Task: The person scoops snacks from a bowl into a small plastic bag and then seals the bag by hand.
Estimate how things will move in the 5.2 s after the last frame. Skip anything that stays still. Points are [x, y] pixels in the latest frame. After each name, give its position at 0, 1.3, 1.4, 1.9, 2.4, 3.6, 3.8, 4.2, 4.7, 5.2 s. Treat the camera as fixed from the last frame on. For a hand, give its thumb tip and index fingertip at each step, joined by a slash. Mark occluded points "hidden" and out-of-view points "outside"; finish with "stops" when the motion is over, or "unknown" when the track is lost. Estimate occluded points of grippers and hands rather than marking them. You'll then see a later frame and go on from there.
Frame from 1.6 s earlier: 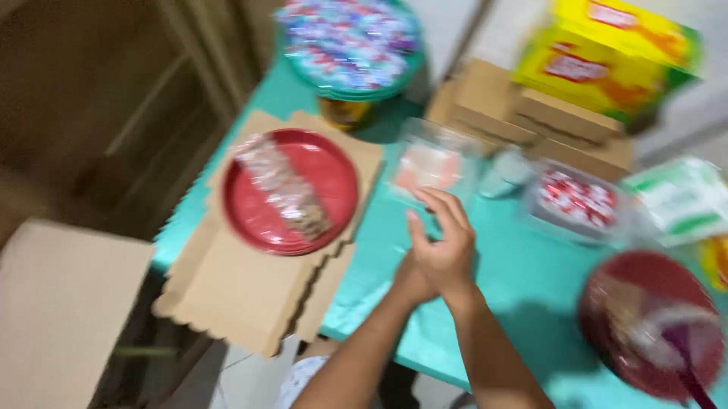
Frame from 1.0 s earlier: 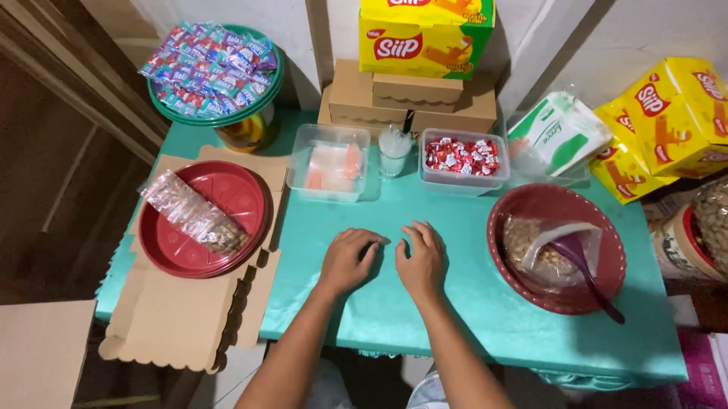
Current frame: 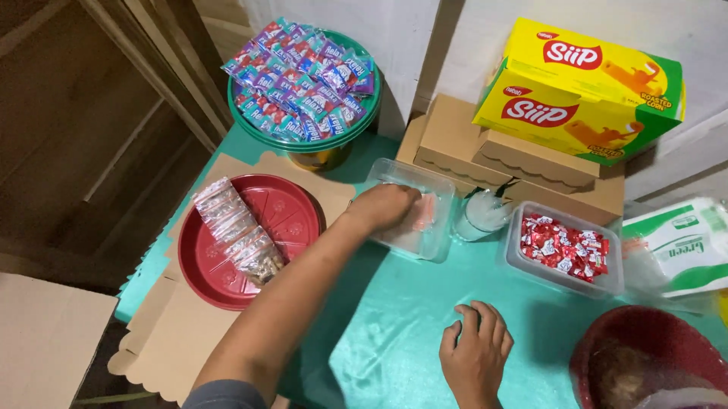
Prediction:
small clear plastic bag: hidden [454, 341] [453, 340] [452, 348] [462, 344] [450, 357] [450, 355] [451, 352] [459, 346] [457, 337]
left hand: [407, 204]/[410, 204] [443, 317]/[456, 323] [439, 315]/[450, 319] [447, 325]/[453, 325] [450, 338]/[460, 327] [454, 336]/[461, 334] [455, 336]/[457, 336] [459, 347]/[457, 344] [456, 343]/[458, 340] [453, 336]/[453, 335]
right hand: [459, 327]/[456, 313] [484, 331]/[470, 337] [485, 332]/[473, 340] [478, 333]/[479, 341] [449, 354]/[461, 340] [477, 334]/[467, 351] [477, 335]/[470, 353] [469, 336]/[467, 348] [470, 339]/[468, 333] [466, 339]/[462, 328]

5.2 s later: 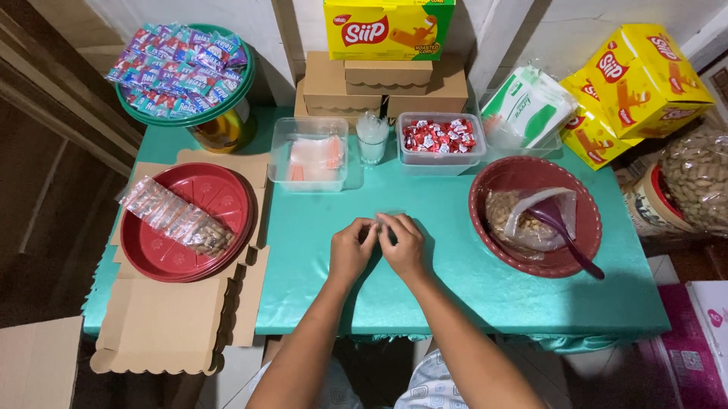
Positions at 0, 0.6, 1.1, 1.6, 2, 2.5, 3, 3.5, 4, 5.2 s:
left hand: [376, 228]/[377, 227] [373, 224]/[372, 231] [383, 229]/[378, 232] [362, 221]/[356, 213] [355, 217]/[354, 214] [380, 243]/[369, 201] [392, 249]/[388, 220] [388, 247]/[385, 221] stops
right hand: [386, 225]/[378, 216] [383, 223]/[378, 222] [394, 221]/[384, 217] [386, 226]/[382, 222] [384, 229]/[384, 225] [385, 228]/[390, 223] [390, 229]/[385, 235] [391, 234]/[397, 228] [393, 233]/[394, 215] [395, 228]/[387, 209]

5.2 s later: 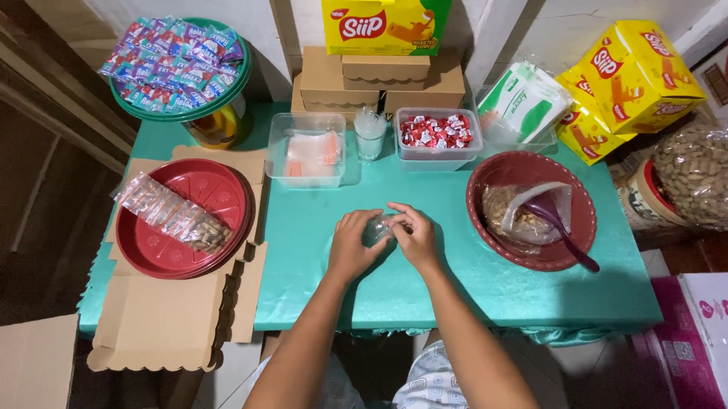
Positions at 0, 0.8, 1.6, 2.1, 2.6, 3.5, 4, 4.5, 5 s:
small clear plastic bag: [379, 227] [378, 223] [377, 225] [380, 225] [380, 226] [380, 225] [369, 224] [363, 219] [356, 220]
purple plastic spoon: [560, 229] [561, 219] [559, 218] [562, 223] [556, 224] [549, 222] [583, 229] [420, 213] [377, 217]
left hand: [388, 241]/[382, 213] [383, 233]/[369, 208] [382, 234]/[367, 212] [386, 235]/[372, 211] [387, 235]/[372, 211] [386, 235]/[373, 211] [375, 229]/[365, 210] [378, 227]/[358, 204] [373, 223]/[352, 203]
right hand: [395, 224]/[386, 205] [563, 234]/[575, 220] [564, 230]/[563, 218] [568, 234]/[565, 226] [562, 232]/[557, 226] [561, 232]/[552, 226] [600, 247]/[589, 240] [437, 231]/[437, 220] [392, 233]/[387, 217]

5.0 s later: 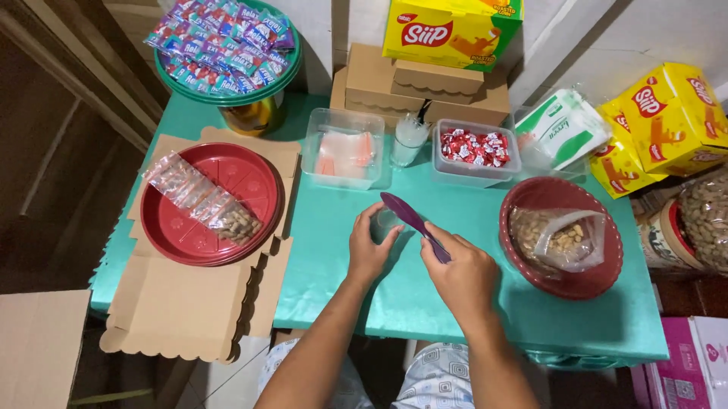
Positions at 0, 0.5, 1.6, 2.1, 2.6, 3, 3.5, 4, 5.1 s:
small clear plastic bag: [384, 223] [388, 223] [398, 222] [397, 224] [399, 223] [400, 223] [403, 223] [401, 223] [396, 223]
purple plastic spoon: [415, 224] [530, 235] [588, 246] [581, 246] [583, 247] [584, 240] [586, 241] [582, 244] [614, 255]
right hand: [429, 242]/[426, 225] [542, 259]/[544, 245] [603, 259]/[587, 252] [596, 258]/[583, 254] [601, 258]/[586, 253] [591, 258]/[588, 247] [591, 257]/[586, 246] [591, 258]/[582, 249] [636, 277]/[624, 273]

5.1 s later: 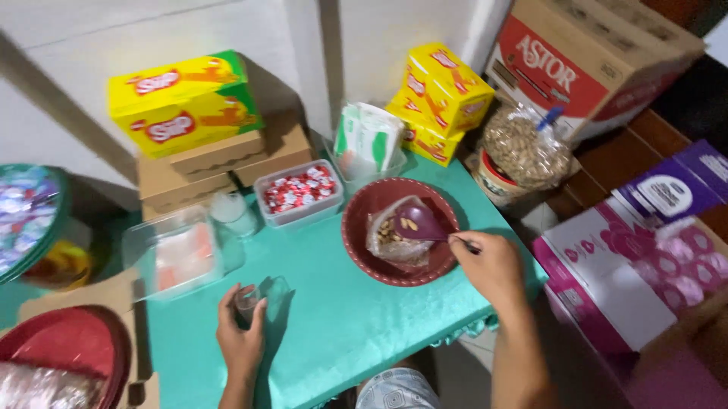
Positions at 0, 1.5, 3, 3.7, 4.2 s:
small clear plastic bag: [253, 298] [260, 304] [269, 301] [265, 300] [260, 305]
purple plastic spoon: [432, 229] [377, 236] [423, 233] [430, 234] [379, 248]
right hand: [453, 241]/[450, 239] [403, 254]/[399, 247] [430, 246]/[431, 235] [439, 248]/[440, 241] [401, 263]/[400, 255]

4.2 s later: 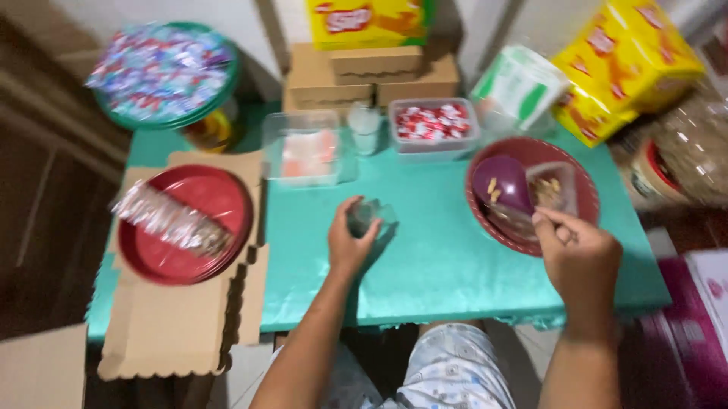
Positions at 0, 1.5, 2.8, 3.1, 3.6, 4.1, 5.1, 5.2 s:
purple plastic spoon: [518, 197] [567, 207] [555, 205] [552, 205] [554, 205] [546, 205] [404, 211] [428, 203]
right hand: [540, 218]/[539, 211] [573, 231]/[582, 220] [564, 225]/[559, 216] [564, 226]/[558, 217] [564, 226]/[558, 217] [567, 233]/[567, 217] [418, 232]/[422, 217] [443, 226]/[446, 213]

